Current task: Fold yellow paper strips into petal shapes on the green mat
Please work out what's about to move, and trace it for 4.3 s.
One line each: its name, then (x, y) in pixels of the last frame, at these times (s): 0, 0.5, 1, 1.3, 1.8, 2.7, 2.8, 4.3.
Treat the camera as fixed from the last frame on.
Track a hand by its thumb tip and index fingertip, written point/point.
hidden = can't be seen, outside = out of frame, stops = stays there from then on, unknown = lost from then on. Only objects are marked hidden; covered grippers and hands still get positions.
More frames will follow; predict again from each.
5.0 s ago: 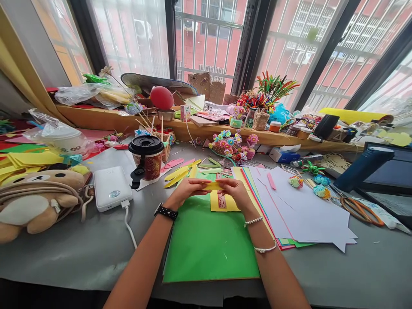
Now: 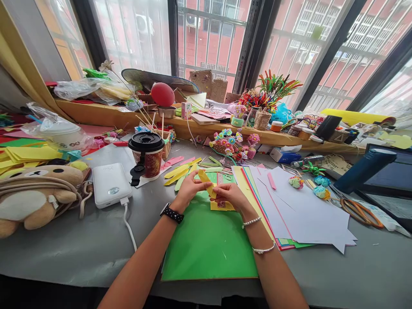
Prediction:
folded yellow paper strip: (208, 184) (207, 183) (213, 183) (216, 181) (215, 180) (214, 184) stops
left hand: (214, 184)/(207, 172) (213, 183)/(208, 172) (218, 192)/(212, 171) (215, 183)/(208, 168) (212, 181)/(206, 171) (211, 185)/(213, 181) stops
right hand: (213, 189)/(211, 192) (213, 188)/(210, 191) (215, 184)/(213, 185) (220, 179)/(221, 185) (223, 176)/(217, 179) (220, 184)/(217, 181) stops

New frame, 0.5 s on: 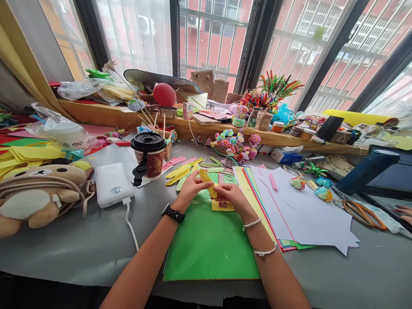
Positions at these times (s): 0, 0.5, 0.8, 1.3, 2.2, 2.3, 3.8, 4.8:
folded yellow paper strip: (209, 183) (214, 184) (217, 181) (217, 181) (216, 184) stops
left hand: (215, 183)/(209, 172) (219, 192)/(213, 172) (217, 183)/(210, 168) (214, 182)/(207, 171) (213, 185)/(214, 182) (213, 183)/(214, 182) (213, 184)/(215, 182) (215, 189)/(213, 186)
right hand: (215, 188)/(212, 191) (216, 185)/(214, 185) (222, 179)/(222, 185) (224, 177)/(218, 179) (221, 184)/(219, 182) (220, 184)/(218, 182) (220, 182)/(218, 183) (215, 188)/(215, 186)

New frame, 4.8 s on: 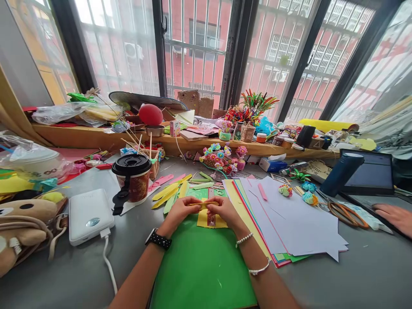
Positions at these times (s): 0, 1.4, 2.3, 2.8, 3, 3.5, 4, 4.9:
left hand: (204, 207)/(203, 205) (200, 204)/(201, 201) (202, 204)/(200, 202) (200, 205)/(202, 201) (199, 206)/(201, 202) (202, 205)/(202, 203) (202, 205)/(201, 204) (195, 194)/(194, 195)

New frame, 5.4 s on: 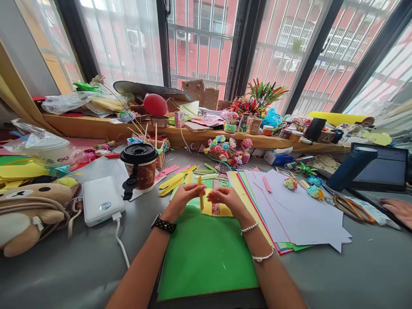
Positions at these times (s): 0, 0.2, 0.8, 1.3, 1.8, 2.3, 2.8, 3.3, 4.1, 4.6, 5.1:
folded yellow paper strip: (201, 195) (203, 202) (203, 209) (203, 204) (205, 200) (209, 195) (209, 195) (210, 195) (214, 187) (211, 189) (203, 187)
left hand: (206, 188)/(206, 193) (212, 196)/(209, 204) (213, 201)/(213, 209) (211, 192)/(216, 204) (212, 192)/(214, 201) (211, 193)/(208, 202) (215, 196)/(217, 201) (216, 194)/(218, 201) (212, 191)/(212, 197) (210, 190)/(208, 195) (209, 189)/(205, 197)
right hand: (211, 192)/(209, 195) (213, 191)/(209, 190) (212, 193)/(213, 196) (212, 190)/(211, 194) (216, 185)/(209, 191) (212, 190)/(210, 189) (215, 186)/(209, 187) (216, 185)/(211, 187) (224, 180)/(221, 183) (217, 184)/(218, 186) (208, 192)/(208, 195)

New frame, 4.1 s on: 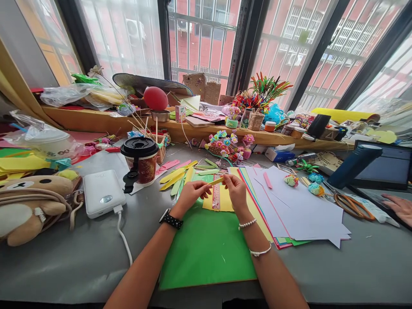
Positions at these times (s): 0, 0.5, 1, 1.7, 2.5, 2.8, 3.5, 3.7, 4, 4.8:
folded yellow paper strip: (215, 182) (212, 184) (204, 182) (201, 182) (198, 182) (197, 182) (198, 178) (199, 178) stops
left hand: (213, 186)/(212, 192) (210, 185)/(209, 190) (210, 184)/(206, 192) (209, 184)/(206, 189) (207, 182)/(204, 184) (209, 186)/(207, 187) (205, 179)/(205, 180) (205, 180)/(206, 178) (206, 182)/(206, 181) (202, 178)/(201, 178)
right hand: (225, 176)/(221, 178) (218, 180)/(218, 181) (209, 187)/(208, 190) (210, 189)/(208, 192) (209, 190)/(208, 190) (208, 190)/(207, 192) stops

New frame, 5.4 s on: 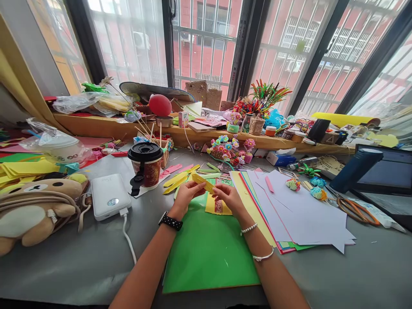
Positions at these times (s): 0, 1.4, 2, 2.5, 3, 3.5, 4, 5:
folded yellow paper strip: (203, 183) (209, 190) (211, 189) (212, 190) (189, 180) (198, 174) stops
pink patterned ruler: (218, 204) (218, 204) (218, 204) (218, 204) (218, 204) (227, 185) (249, 200) (249, 202)
flat yellow paper piece: (210, 204) (210, 204) (210, 204) (210, 204) (210, 204) (212, 197) (220, 198) (219, 199)
left hand: (207, 185)/(207, 183) (206, 188)/(207, 186) (206, 189)/(207, 190) (209, 191)/(209, 192) (200, 184)/(197, 169) (212, 200)/(208, 189) (211, 203)/(212, 194) (208, 199)/(209, 190)
right hand: (213, 190)/(211, 190) (214, 191)/(213, 192) (217, 187)/(216, 191) (214, 189)/(213, 190) (219, 186)/(219, 184) (224, 192)/(227, 188) (216, 192)/(220, 184) (218, 188)/(220, 186)

